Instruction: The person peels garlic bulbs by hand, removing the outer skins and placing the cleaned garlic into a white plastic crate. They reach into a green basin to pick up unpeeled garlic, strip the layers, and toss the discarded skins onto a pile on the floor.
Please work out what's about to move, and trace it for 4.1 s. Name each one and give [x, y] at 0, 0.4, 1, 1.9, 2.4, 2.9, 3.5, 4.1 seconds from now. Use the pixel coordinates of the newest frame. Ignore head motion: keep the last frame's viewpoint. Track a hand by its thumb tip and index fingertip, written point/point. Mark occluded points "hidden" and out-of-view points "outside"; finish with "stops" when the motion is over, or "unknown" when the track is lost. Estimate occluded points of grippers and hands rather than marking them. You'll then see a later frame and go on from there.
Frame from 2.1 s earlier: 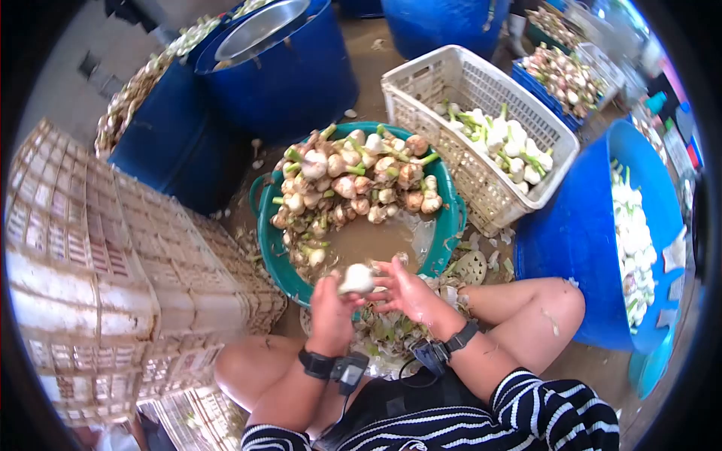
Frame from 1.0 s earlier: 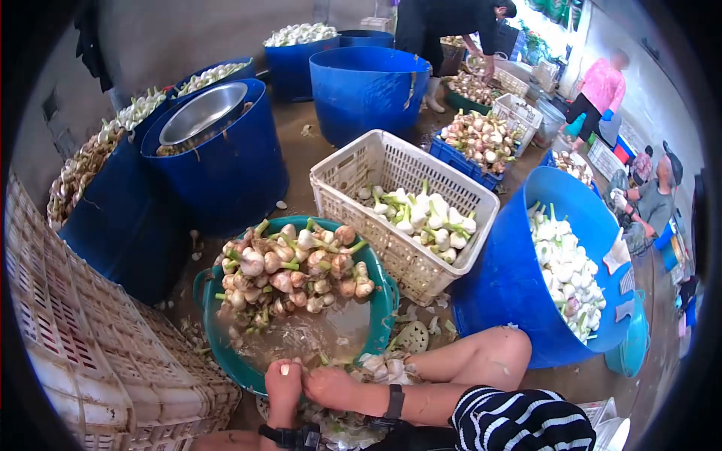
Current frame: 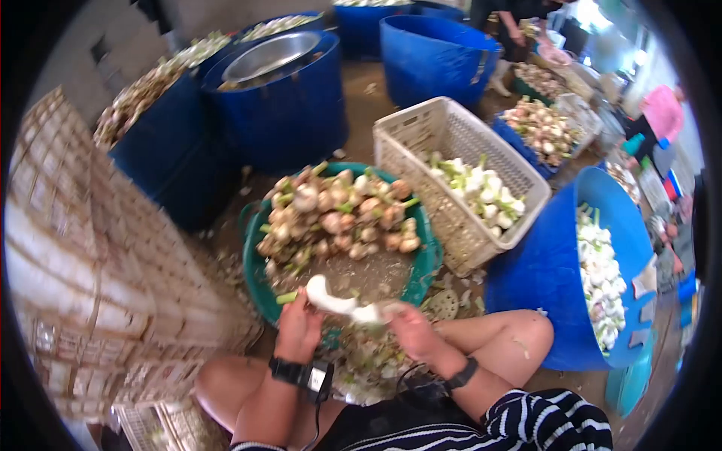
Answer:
garlic bulb: [317, 289] [287, 297] [607, 260] hidden hidden hidden hidden hidden
garlic bulb: hidden hidden hidden [337, 315] [351, 308] [346, 303] [326, 303] [338, 305]
left hand: [301, 284]/[313, 279] [269, 289]/[279, 289] [292, 306]/[293, 304] [322, 292]/[335, 291] [334, 303]/[339, 294] [339, 305]/[339, 293] [315, 287]/[318, 299] [330, 297]/[322, 308]
right hand: [392, 305]/[378, 301] [431, 294]/[418, 300] [341, 258]/[321, 274] [347, 305]/[338, 317] [364, 302]/[352, 303] [365, 310]/[363, 298] [371, 358]/[372, 355] [358, 308]/[359, 310]

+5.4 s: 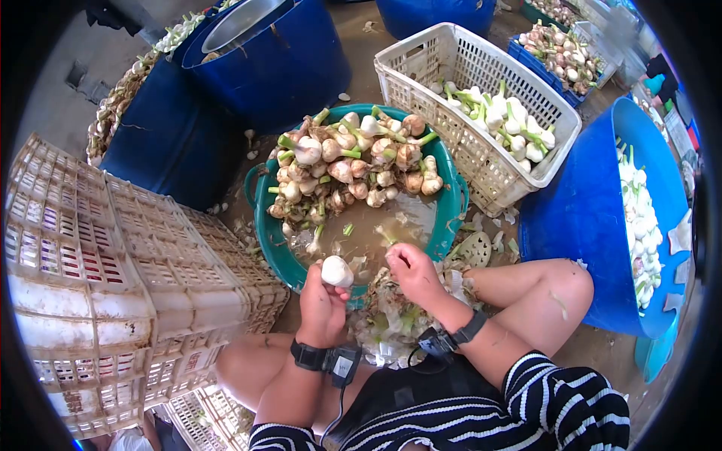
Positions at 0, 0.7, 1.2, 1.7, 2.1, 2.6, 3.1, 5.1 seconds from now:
garlic bulb: [335, 271] [451, 247] hidden hidden hidden hidden hidden hidden
garlic bulb: hidden hidden hidden hidden hidden [349, 252] hidden [497, 96]
left hand: [318, 258]/[331, 262] [324, 255]/[337, 256] [343, 252]/[342, 251] [308, 256]/[312, 252] [307, 260]/[304, 256] [299, 262]/[308, 266] [321, 252]/[321, 260] [301, 267]/[301, 261]
right hand: [381, 259]/[377, 253] [481, 200]/[426, 207] [392, 224]/[391, 218] [351, 232]/[350, 230] [348, 252]/[346, 249] [338, 251]/[337, 253] [369, 284]/[376, 282] [415, 144]/[383, 155]

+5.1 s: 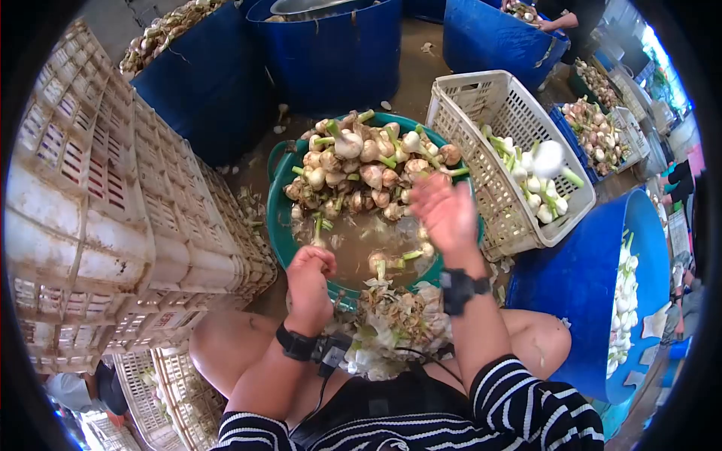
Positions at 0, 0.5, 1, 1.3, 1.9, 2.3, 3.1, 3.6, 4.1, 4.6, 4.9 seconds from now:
garlic bulb: [378, 263] [342, 266] [361, 278] [378, 288] [330, 257] [364, 261] [358, 275] hidden hidden hidden hidden
garlic bulb: [426, 249] [426, 249] [426, 249] [426, 249] [426, 249] [426, 249] [426, 249] [385, 259] [360, 276] [386, 287] [362, 260]
left hand: [321, 255]/[324, 249] [337, 249]/[350, 259] [344, 253]/[365, 254] [384, 298]/[382, 266] [319, 246]/[332, 241] [362, 262]/[344, 266] [316, 239]/[345, 252] [349, 251]/[350, 251] [358, 255]/[362, 263] [377, 285]/[391, 267] [351, 254]/[354, 247]
right hand: [466, 174]/[433, 174] [359, 269]/[359, 272] [381, 267]/[366, 278] [384, 273]/[378, 277] [503, 261]/[487, 268] [376, 270]/[380, 274] [398, 261]/[376, 266] [384, 256]/[385, 262] [367, 275]/[371, 284] [387, 266]/[380, 272] [397, 287]/[386, 286]

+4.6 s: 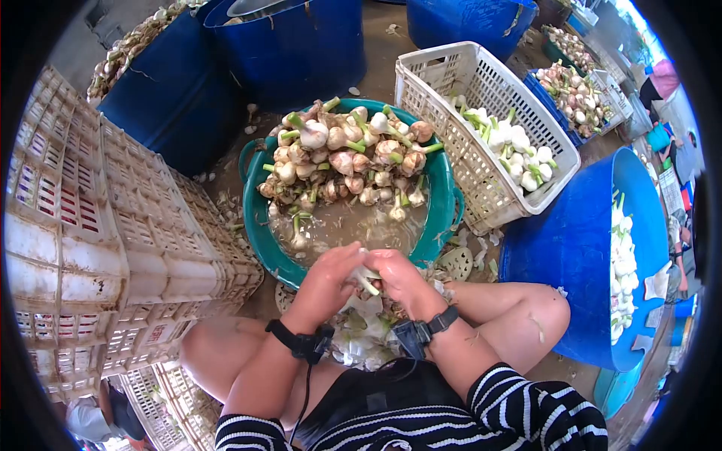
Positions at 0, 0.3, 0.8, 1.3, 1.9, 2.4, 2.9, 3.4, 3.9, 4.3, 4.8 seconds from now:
garlic bulb: [361, 274] [332, 250] [348, 248] [356, 251] [464, 232] hidden hidden hidden hidden hidden hidden
garlic bulb: hidden hidden hidden hidden hidden [335, 229] [344, 277] [364, 267] [310, 250] [380, 253] hidden
left hand: [353, 273]/[363, 253] [322, 244]/[325, 237] [343, 252]/[337, 243] [350, 255]/[350, 248] [311, 237]/[313, 228] [311, 237]/[321, 242] [344, 263]/[353, 267] [365, 272]/[368, 244] [294, 234]/[308, 233] [310, 232]/[334, 239] [335, 240]/[336, 238]
right hand: [363, 252]/[356, 259] [370, 273]/[361, 273] [360, 253]/[367, 255] [366, 250]/[366, 246] [466, 194]/[411, 184] [336, 213]/[342, 199] [359, 279]/[366, 281] [370, 248]/[363, 254] [459, 245]/[451, 239] [399, 223]/[372, 230] [377, 213]/[380, 206]

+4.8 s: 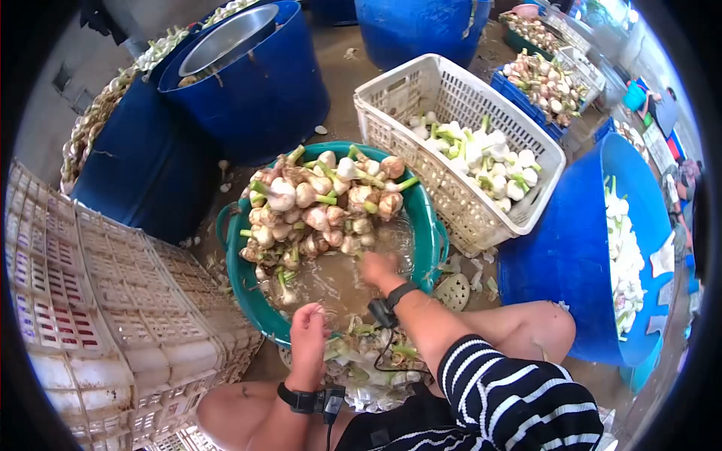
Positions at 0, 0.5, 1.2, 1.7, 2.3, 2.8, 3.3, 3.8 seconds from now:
garlic bulb: hidden [335, 330] [350, 318] [335, 322] [326, 321] [315, 329] [310, 326] [649, 287]
garlic bulb: [405, 258] [405, 258] [405, 258] [405, 258] [405, 258] [405, 258] [405, 258] [390, 217]
left hand: [318, 309]/[320, 305] [327, 316]/[338, 322] [334, 332]/[342, 322] [340, 335]/[338, 329] [308, 314]/[310, 314] [305, 313]/[306, 311] [289, 309]/[304, 319] [297, 309]/[311, 306]
right hand: [360, 263]/[363, 254] [350, 343]/[351, 339] [357, 321]/[351, 325] [349, 322]/[359, 323] [346, 339]/[352, 331] [346, 347]/[348, 347] [366, 365]/[365, 352] [397, 216]/[394, 207]

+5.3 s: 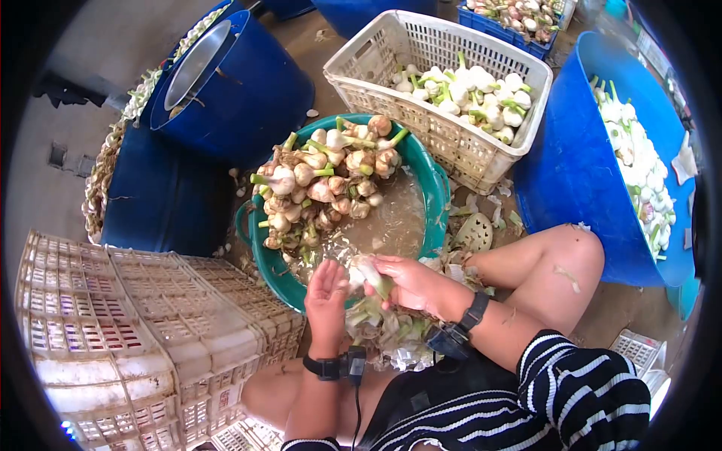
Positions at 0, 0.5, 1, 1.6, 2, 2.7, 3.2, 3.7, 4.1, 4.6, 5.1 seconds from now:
garlic bulb: [363, 272] [395, 216] [345, 297] [347, 306] [338, 295] [352, 283] [363, 279] [377, 71] hidden hidden hidden
garlic bulb: [308, 277] [308, 277] [308, 277] [308, 277] [308, 277] [308, 277] [308, 277] [305, 274] [295, 295] [341, 303] [353, 292]
left hand: [347, 278]/[335, 259] [358, 300]/[366, 276] [327, 270]/[329, 261] [322, 287]/[339, 278] [299, 286]/[310, 278] [361, 305]/[366, 290] [361, 289]/[350, 281] [305, 294]/[300, 294] [285, 294]/[286, 294] [333, 283]/[334, 299] [343, 298]/[343, 278]
right hand: [372, 254]/[361, 263] [436, 171]/[431, 187] [369, 271]/[357, 281] [382, 301]/[368, 296] [360, 275]/[355, 271] [367, 254]/[355, 270] [375, 251]/[359, 267] [305, 255]/[307, 252] [297, 279]/[292, 286] [349, 303]/[354, 300] [354, 267]/[354, 273]

